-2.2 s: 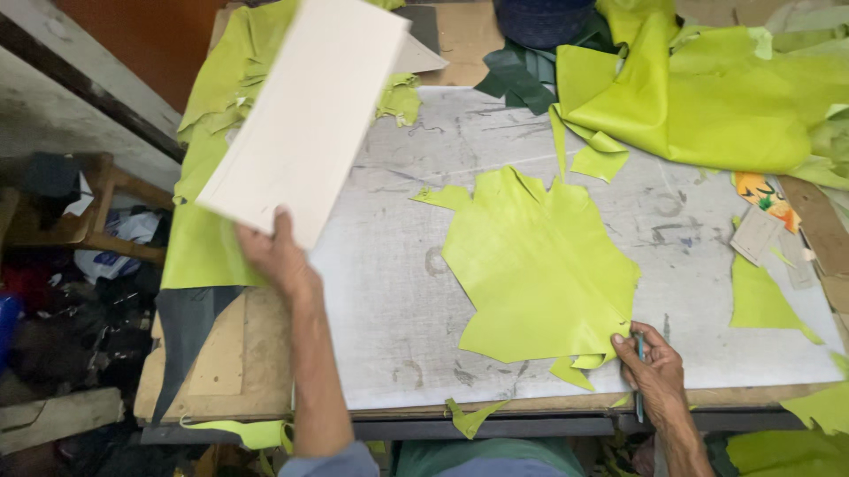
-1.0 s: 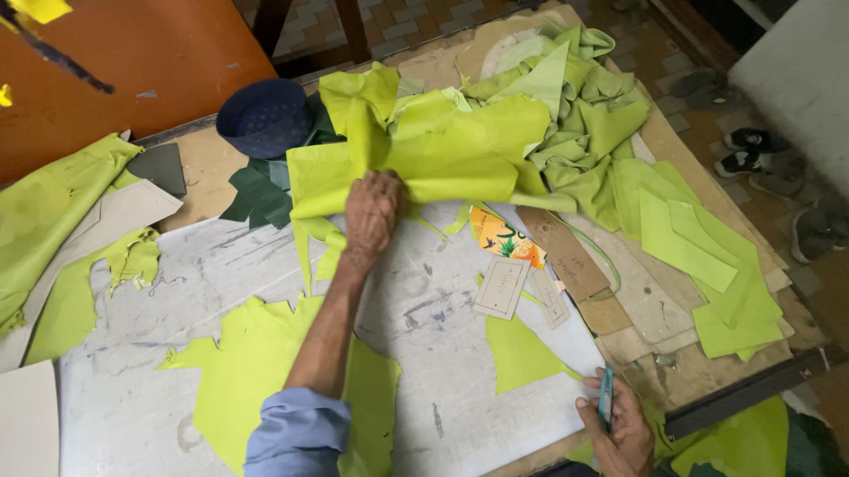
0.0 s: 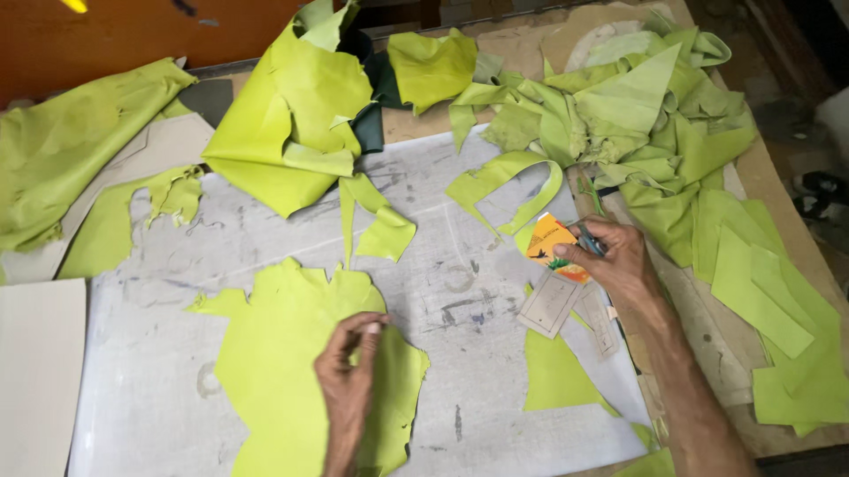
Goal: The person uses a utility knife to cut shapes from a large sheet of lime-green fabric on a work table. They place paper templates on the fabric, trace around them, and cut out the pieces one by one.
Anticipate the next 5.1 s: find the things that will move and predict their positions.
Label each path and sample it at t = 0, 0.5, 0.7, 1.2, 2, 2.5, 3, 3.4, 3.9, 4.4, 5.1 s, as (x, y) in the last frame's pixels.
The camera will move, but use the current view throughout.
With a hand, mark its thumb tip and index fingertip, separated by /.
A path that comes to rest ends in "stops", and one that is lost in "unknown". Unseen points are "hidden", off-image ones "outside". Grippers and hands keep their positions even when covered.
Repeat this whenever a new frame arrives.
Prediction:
flat irregular lime-green fabric piece: (305, 371) (312, 354) (315, 361) (312, 373) (312, 373) (312, 373) (312, 373) (300, 376) (316, 403) (276, 454) (323, 475)
blue utility knife: (588, 240) (516, 385) (556, 416) outside (525, 444) (521, 469) outside outside (502, 378) (350, 372) (490, 382)
orange pineapple-print template: (557, 249) (489, 361) (539, 389) (534, 476) (495, 395) (479, 428) (482, 452) (452, 442) (488, 323) (485, 323) (473, 324)
five-sided lime-green cutout: hidden hidden (246, 409) (280, 444) (280, 444) (324, 426) (191, 394) (113, 397) stops
left hand: (377, 323)/(379, 313) (328, 379)/(321, 364) (290, 418)/(287, 402) outside/(348, 475) outside (296, 448)/(278, 423) (162, 438)/(157, 430) (234, 458)/(193, 430) outside/(258, 453) outside (316, 444)/(305, 395)
right hand: (556, 253)/(562, 242) (481, 363)/(478, 361) (530, 384)/(532, 386) (518, 476)/(523, 476) (493, 421)/(501, 401) (486, 446)/(488, 428) (487, 476)/(496, 461) (449, 464)/(462, 452) (479, 350)/(500, 330) (331, 390)/(352, 363) (459, 382)/(495, 365)

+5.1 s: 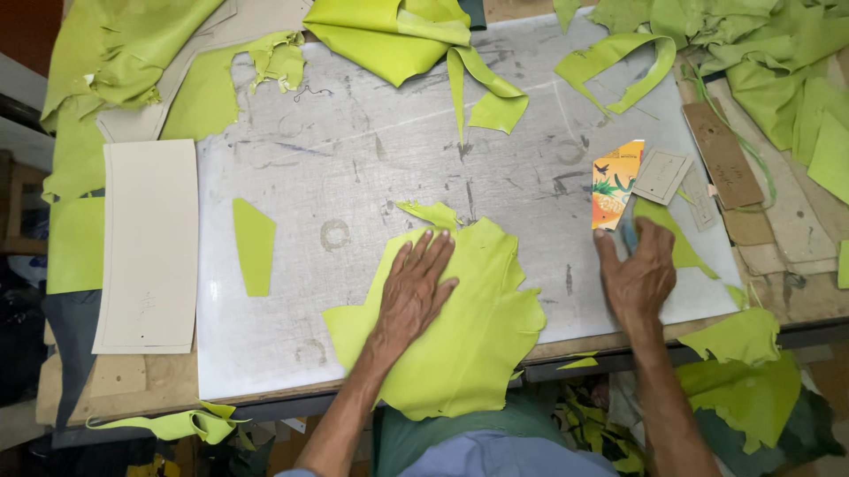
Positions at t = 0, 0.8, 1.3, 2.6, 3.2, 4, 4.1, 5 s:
blue utility knife: (629, 236) (557, 327) (505, 267) (502, 243) (572, 206) (432, 212) (435, 212) (518, 221)
orange pineapple-print template: (614, 184) (550, 275) (438, 267) (434, 263) (444, 251) (445, 266) stops
left hand: (458, 281)/(449, 239) (497, 332)/(485, 304) (393, 292)/(395, 281) (392, 292)/(393, 276) (474, 293)/(436, 252) (474, 290)/(441, 266) (473, 288)/(441, 265) (496, 286)/(448, 239)
right hand: (596, 236)/(635, 221) (530, 298)/(533, 302) (482, 266)/(488, 254) (483, 244)/(485, 237) (553, 209)/(563, 189) (411, 262)/(383, 253) (408, 265)/(383, 255) (457, 217)/(446, 212)

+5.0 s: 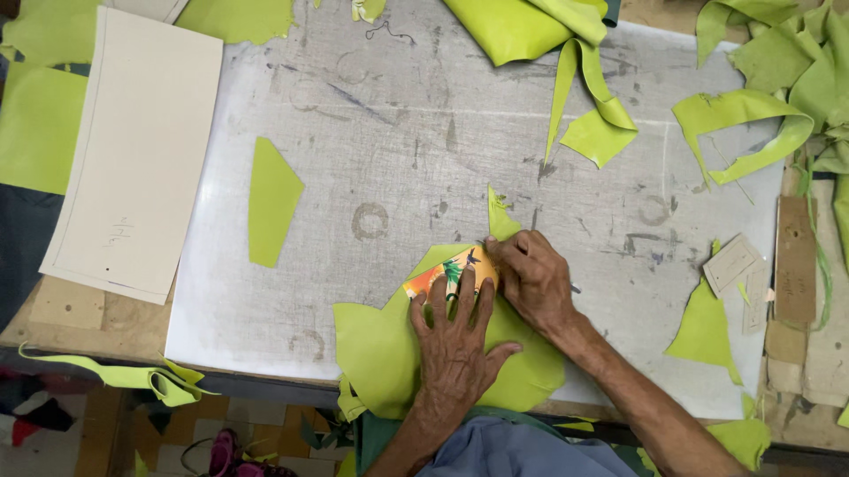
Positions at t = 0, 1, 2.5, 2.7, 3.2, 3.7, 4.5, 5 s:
blue utility knife: (568, 286) (620, 327) (633, 300) (590, 291) (522, 240) (440, 268) (522, 266) (517, 273)
pointed lime-green fabric offcut: hidden (506, 235) (506, 235) (506, 235) (502, 235) (527, 184) (576, 88) (576, 88)
left hand: (520, 346)/(485, 281) (529, 355)/(502, 283) (533, 372)/(505, 293) (534, 375)/(492, 292) (521, 379)/(489, 297) (529, 384)/(492, 310) (539, 384)/(499, 319) (543, 386)/(504, 325)
right hand: (498, 255)/(489, 246) (563, 305)/(545, 278) (637, 310)/(639, 303) (568, 297)/(591, 283) (500, 255)/(518, 256) (428, 286)/(427, 264) (474, 303)/(445, 294) (460, 320)/(441, 309)

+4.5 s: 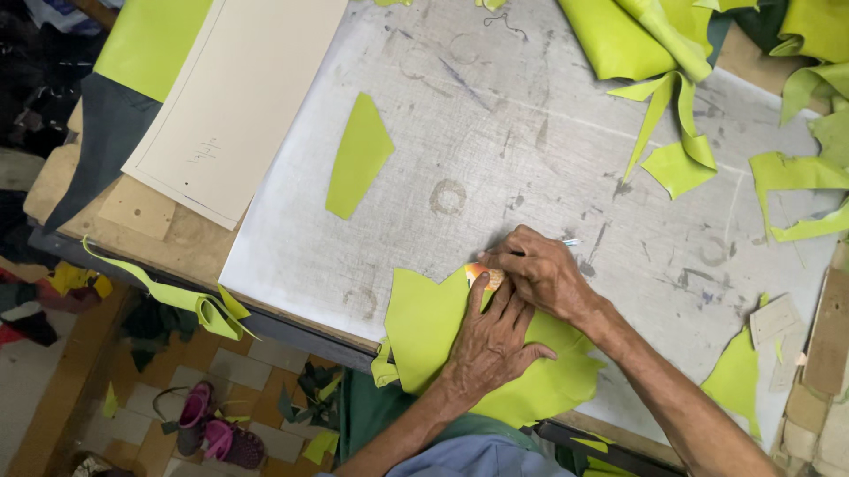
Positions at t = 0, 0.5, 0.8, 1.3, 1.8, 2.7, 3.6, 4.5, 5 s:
blue utility knife: (562, 244) (556, 249) (579, 243) (699, 235) (662, 250) (598, 275) (523, 335) hidden hidden
left hand: (556, 356)/(528, 291) (558, 359)/(529, 299) (565, 353)/(533, 291) (573, 347)/(546, 279) (579, 343)/(549, 275) (576, 349)/(567, 276) (520, 267)/(539, 266) (507, 271)/(538, 272) (526, 280)/(534, 261)
right hand: (507, 272)/(483, 257) (492, 285)/(477, 270) (517, 282)/(498, 262) (634, 244)/(611, 229) (583, 249)/(580, 242) (586, 283)/(579, 258) (528, 352)/(527, 325) (488, 345)/(477, 299) (523, 316)/(492, 295)

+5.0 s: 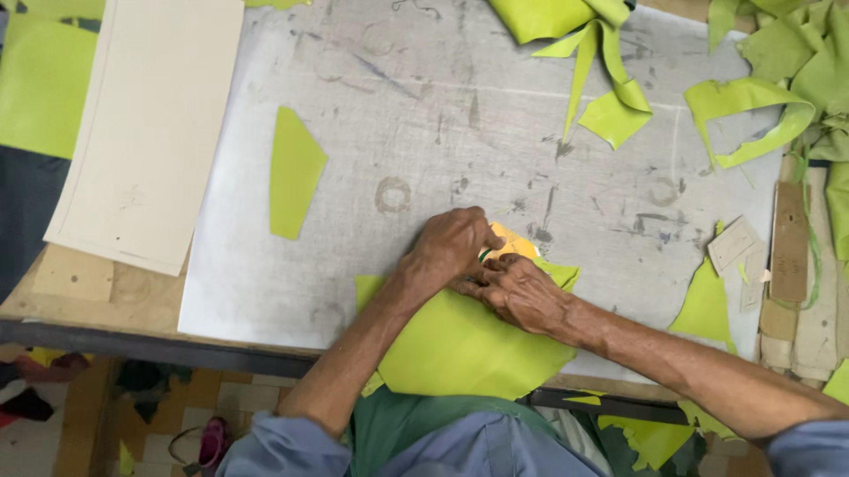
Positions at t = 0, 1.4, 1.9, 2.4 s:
blue utility knife: hidden (645, 253) (576, 249) (560, 236)
five-sided lime-green cutout: (295, 171) (287, 139) (496, 214) (512, 232)
left hand: (486, 261)/(492, 241) (298, 176)/(238, 129) (462, 225)/(478, 205) (488, 261)/(503, 238)
right hand: (487, 298)/(454, 282) (580, 259)/(547, 222) (554, 244)/(557, 237) (542, 235)/(555, 224)

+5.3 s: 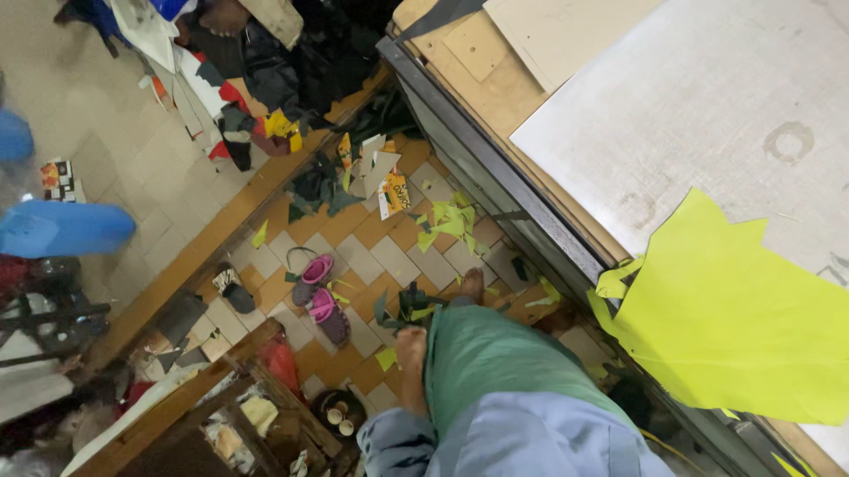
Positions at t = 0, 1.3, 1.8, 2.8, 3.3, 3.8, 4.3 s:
flat irregular lime-green fabric piece: (736, 318) (760, 349) outside (842, 297) outside outside outside
left hand: (420, 315)/(412, 313) (704, 265)/(686, 263) (848, 204)/(839, 147) (741, 300)/(714, 268) (812, 310)/(756, 286) (761, 301)/(741, 283) (739, 264)/(743, 238)
right hand: (804, 414)/(822, 409) outside outside outside outside outside outside

